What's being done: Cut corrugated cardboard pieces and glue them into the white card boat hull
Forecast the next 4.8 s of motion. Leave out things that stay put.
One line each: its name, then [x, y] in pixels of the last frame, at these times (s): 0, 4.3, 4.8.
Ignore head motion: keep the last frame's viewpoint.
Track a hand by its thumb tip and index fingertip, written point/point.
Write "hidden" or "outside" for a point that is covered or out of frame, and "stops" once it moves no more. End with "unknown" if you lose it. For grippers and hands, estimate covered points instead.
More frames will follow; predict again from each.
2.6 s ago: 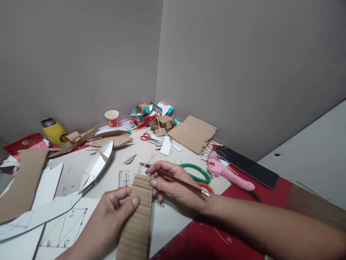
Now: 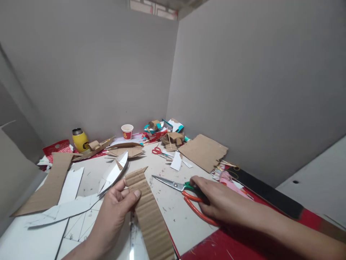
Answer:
large green and orange scissors: [185, 191] hidden [166, 217]
left hand: [141, 187]/[142, 180] [134, 184]/[141, 185] [133, 182]/[141, 194]

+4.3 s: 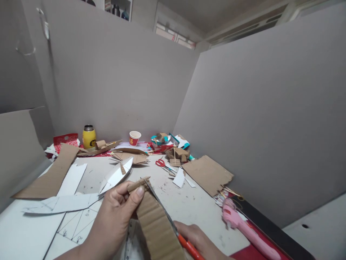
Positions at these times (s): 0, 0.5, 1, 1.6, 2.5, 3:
tapered corrugated cardboard strip: [157, 230] [158, 230] [157, 230] [157, 231] [165, 239] [143, 152]
large green and orange scissors: hidden [178, 229] [177, 229] [177, 231] [169, 173] [198, 154]
left hand: [147, 187]/[152, 191] [146, 186]/[149, 200] [143, 186]/[141, 205] [146, 188]/[147, 200] [167, 207]/[152, 177] [148, 189]/[148, 181]

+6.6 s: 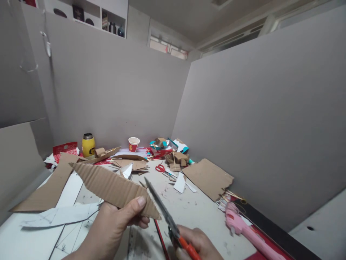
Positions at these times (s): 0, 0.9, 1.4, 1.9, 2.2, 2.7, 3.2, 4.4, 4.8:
tapered corrugated cardboard strip: [115, 189] [112, 181] [130, 185] [139, 181] [144, 180] [149, 199] [147, 196] [180, 205] [169, 204]
large green and orange scissors: [174, 231] [180, 207] [207, 203] stops
white card boat hull: [124, 173] [124, 173] [124, 173] [124, 173] [124, 173] [124, 173] [124, 173] [124, 173] [118, 182]
left hand: [142, 195]/[146, 203] [132, 184]/[134, 188] [135, 186]/[135, 197] [124, 187]/[119, 165] [129, 187]/[126, 172] [144, 217]/[147, 221] [144, 210]/[134, 223] [135, 181]/[138, 163] [115, 179]/[113, 173]
right hand: [176, 251]/[185, 253] [189, 211]/[192, 211] [155, 193]/[161, 205] [162, 181]/[166, 189] [162, 174]/[160, 179] [160, 192]/[155, 192] [157, 192]/[149, 187] [186, 183]/[186, 185] [182, 179]/[181, 183]

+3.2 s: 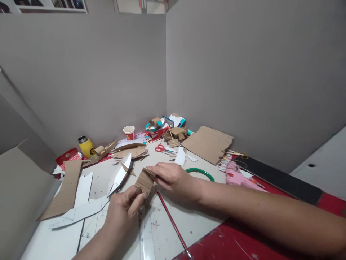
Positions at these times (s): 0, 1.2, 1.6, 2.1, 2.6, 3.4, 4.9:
tapered corrugated cardboard strip: [145, 182] [173, 183] [163, 186] [131, 197] [137, 201] [136, 209] [140, 218]
white card boat hull: [120, 174] [120, 174] [119, 176] [118, 223] [128, 216] [137, 218] [143, 226]
left hand: [144, 194]/[138, 207] [129, 173]/[130, 155] [117, 173]/[115, 168] [128, 204]/[133, 207] [127, 205]/[133, 212] [125, 210]/[132, 217] [128, 212]/[134, 216]
right hand: [153, 177]/[145, 174] [175, 162]/[177, 163] [171, 160]/[172, 163] [136, 173]/[136, 167] [141, 176]/[141, 171] [138, 178]/[146, 180] [143, 184]/[147, 182]

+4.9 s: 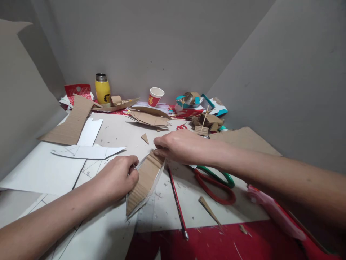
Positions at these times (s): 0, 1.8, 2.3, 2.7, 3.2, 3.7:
tapered corrugated cardboard strip: [145, 181] [110, 140] [104, 134] [107, 139] [107, 147] [100, 150]
large green and orange scissors: [200, 174] [200, 174] [197, 165] [228, 175] [190, 184] [186, 186]
white card boat hull: [147, 189] [148, 177] stops
left hand: [133, 171]/[138, 176] [148, 153]/[144, 152] [149, 150]/[140, 150] [151, 151]/[138, 139] [159, 167]/[149, 157] [160, 167]/[147, 155]
right hand: [159, 152]/[163, 151] [172, 175]/[169, 169] [219, 180]/[212, 172] [236, 192]/[228, 183] [214, 229]/[195, 199] [205, 224]/[204, 212]

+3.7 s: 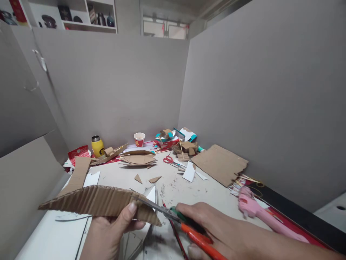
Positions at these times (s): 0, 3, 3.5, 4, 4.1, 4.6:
tapered corrugated cardboard strip: [102, 201] hidden hidden outside outside outside
large green and orange scissors: [178, 220] [190, 255] [192, 257] outside outside outside
right hand: [192, 252]/[189, 240] outside outside outside outside outside

